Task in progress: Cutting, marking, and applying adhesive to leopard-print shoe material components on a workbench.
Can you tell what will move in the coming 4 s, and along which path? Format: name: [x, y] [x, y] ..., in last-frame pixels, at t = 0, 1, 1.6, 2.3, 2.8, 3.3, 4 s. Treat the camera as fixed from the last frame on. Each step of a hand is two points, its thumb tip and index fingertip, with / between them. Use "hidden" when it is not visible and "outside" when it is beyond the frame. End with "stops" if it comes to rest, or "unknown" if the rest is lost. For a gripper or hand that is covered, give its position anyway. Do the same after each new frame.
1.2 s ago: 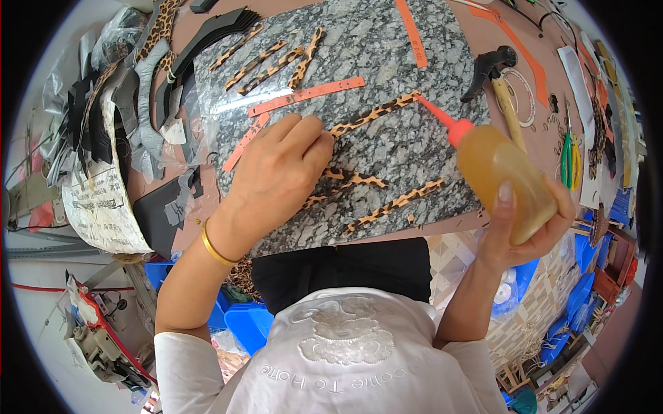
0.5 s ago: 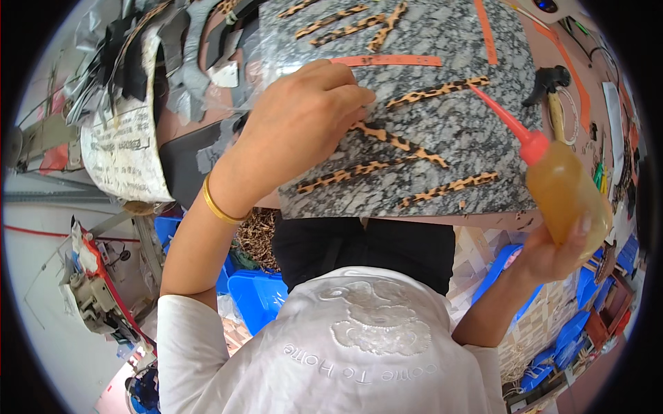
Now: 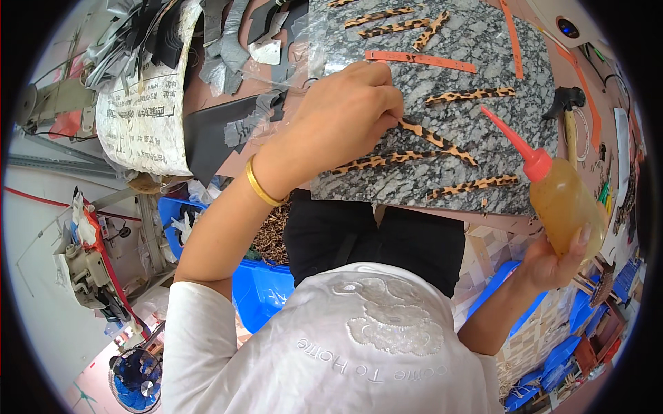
amber glue bottle with red nozzle: [561, 200] [501, 207] [494, 202] [528, 197] [533, 197] [537, 192] [627, 238]
leopard-print strip: [437, 140] [442, 113] stops
left hand: [390, 120]/[394, 112] [369, 131]/[394, 124] [364, 134]/[393, 126] [364, 130]/[393, 124] [365, 133]/[386, 128] [364, 130]/[385, 125] [275, 168]/[278, 160]
right hand: [587, 232]/[596, 204] [506, 230]/[561, 209] [492, 221]/[556, 211] [511, 211]/[568, 207] [523, 209]/[575, 209] [528, 205]/[575, 202] [623, 258]/[623, 222]

